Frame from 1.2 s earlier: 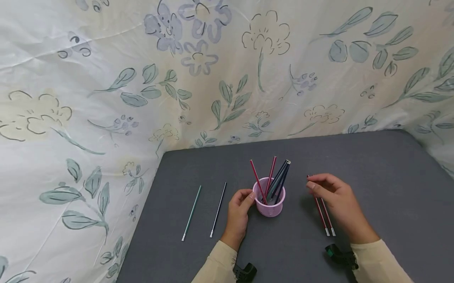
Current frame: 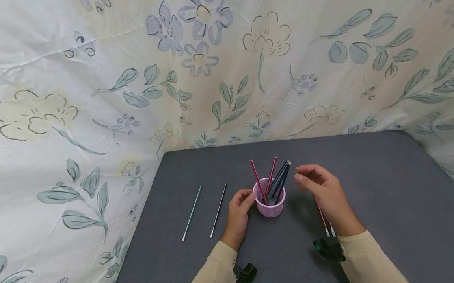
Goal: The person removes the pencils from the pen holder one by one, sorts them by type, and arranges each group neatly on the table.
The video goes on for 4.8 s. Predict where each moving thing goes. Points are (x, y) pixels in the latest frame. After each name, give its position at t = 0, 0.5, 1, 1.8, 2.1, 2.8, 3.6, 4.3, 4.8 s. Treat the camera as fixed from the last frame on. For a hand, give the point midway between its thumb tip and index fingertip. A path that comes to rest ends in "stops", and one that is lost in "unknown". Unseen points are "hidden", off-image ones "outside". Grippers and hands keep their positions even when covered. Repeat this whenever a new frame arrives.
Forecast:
red pencil: (259, 182) (259, 182) (259, 182) (259, 182) (259, 182) (257, 172) (259, 172) (265, 174) (269, 175)
right hand: (298, 173) (289, 177) (271, 186) (261, 178) (261, 174) (259, 171) (260, 173) (265, 174) (269, 172)

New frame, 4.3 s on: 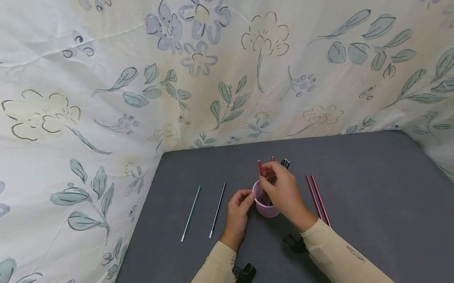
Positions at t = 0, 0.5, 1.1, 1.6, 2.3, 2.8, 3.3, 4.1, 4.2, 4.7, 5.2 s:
red pencil: (262, 175) (265, 175) (278, 187) (289, 185) (307, 175) (319, 184) (325, 199) (330, 199) (329, 200) (328, 207) (328, 208)
right hand: (262, 174) (266, 173) (280, 171) (295, 166) (317, 155) (326, 160) (328, 169) (328, 180) (328, 181) (326, 185) (326, 183)

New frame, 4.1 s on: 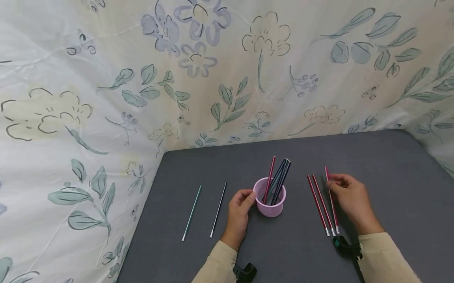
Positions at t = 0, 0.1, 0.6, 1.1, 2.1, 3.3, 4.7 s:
red pencil: (332, 200) (331, 201) (330, 208) stops
right hand: (330, 180) (330, 181) (328, 184) (327, 183) (312, 177) (285, 183) (266, 173)

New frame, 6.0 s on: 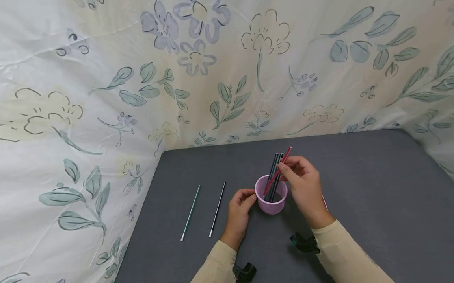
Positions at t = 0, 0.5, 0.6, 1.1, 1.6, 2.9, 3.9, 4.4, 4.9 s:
red pencil: (277, 171) (289, 173) (293, 173) (312, 170) (323, 181) (326, 204) stops
left hand: (257, 194) (257, 195) (258, 195) (259, 195) (259, 195) (258, 194) (257, 194) (253, 191) (259, 177)
right hand: (283, 163) (297, 162) (300, 161) (321, 154) (327, 163) (323, 181) (284, 193) stops

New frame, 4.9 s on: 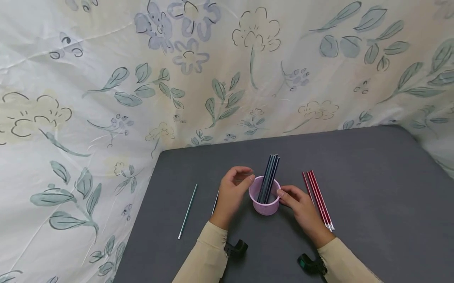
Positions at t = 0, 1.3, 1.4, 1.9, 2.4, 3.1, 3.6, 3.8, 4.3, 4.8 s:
dark blue pencil: (265, 178) (261, 176) (260, 175) (253, 167) (249, 164) (240, 166) (221, 180) (215, 190) (209, 207) (211, 208)
left hand: (254, 174) (264, 172) (263, 170) (255, 161) (251, 156) (241, 154) (224, 167) (218, 176) (214, 195) (217, 196)

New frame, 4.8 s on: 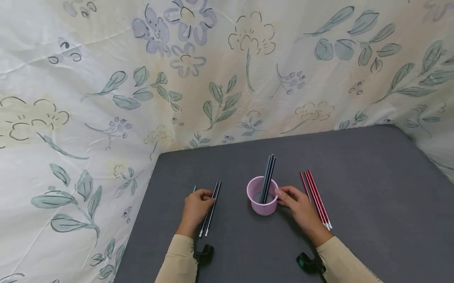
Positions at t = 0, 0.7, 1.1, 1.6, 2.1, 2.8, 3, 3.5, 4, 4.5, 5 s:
dark blue pencil: (209, 209) (213, 211) (217, 203) (217, 203) (217, 203) (217, 203) (217, 203) (217, 203) hidden hidden hidden
dark blue pencil: (214, 208) (221, 212) (219, 218) (219, 218) (219, 218) (219, 218) (219, 218) hidden hidden hidden hidden
green pencil: (266, 178) (266, 178) (266, 178) (266, 178) (266, 178) (265, 180) (265, 180) (258, 176) (252, 171) (247, 170) (242, 171)
left hand: (215, 198) (217, 195) (223, 189) (240, 179) (261, 173) (268, 176) (267, 177) (259, 171) (252, 162) (244, 159) (238, 159)

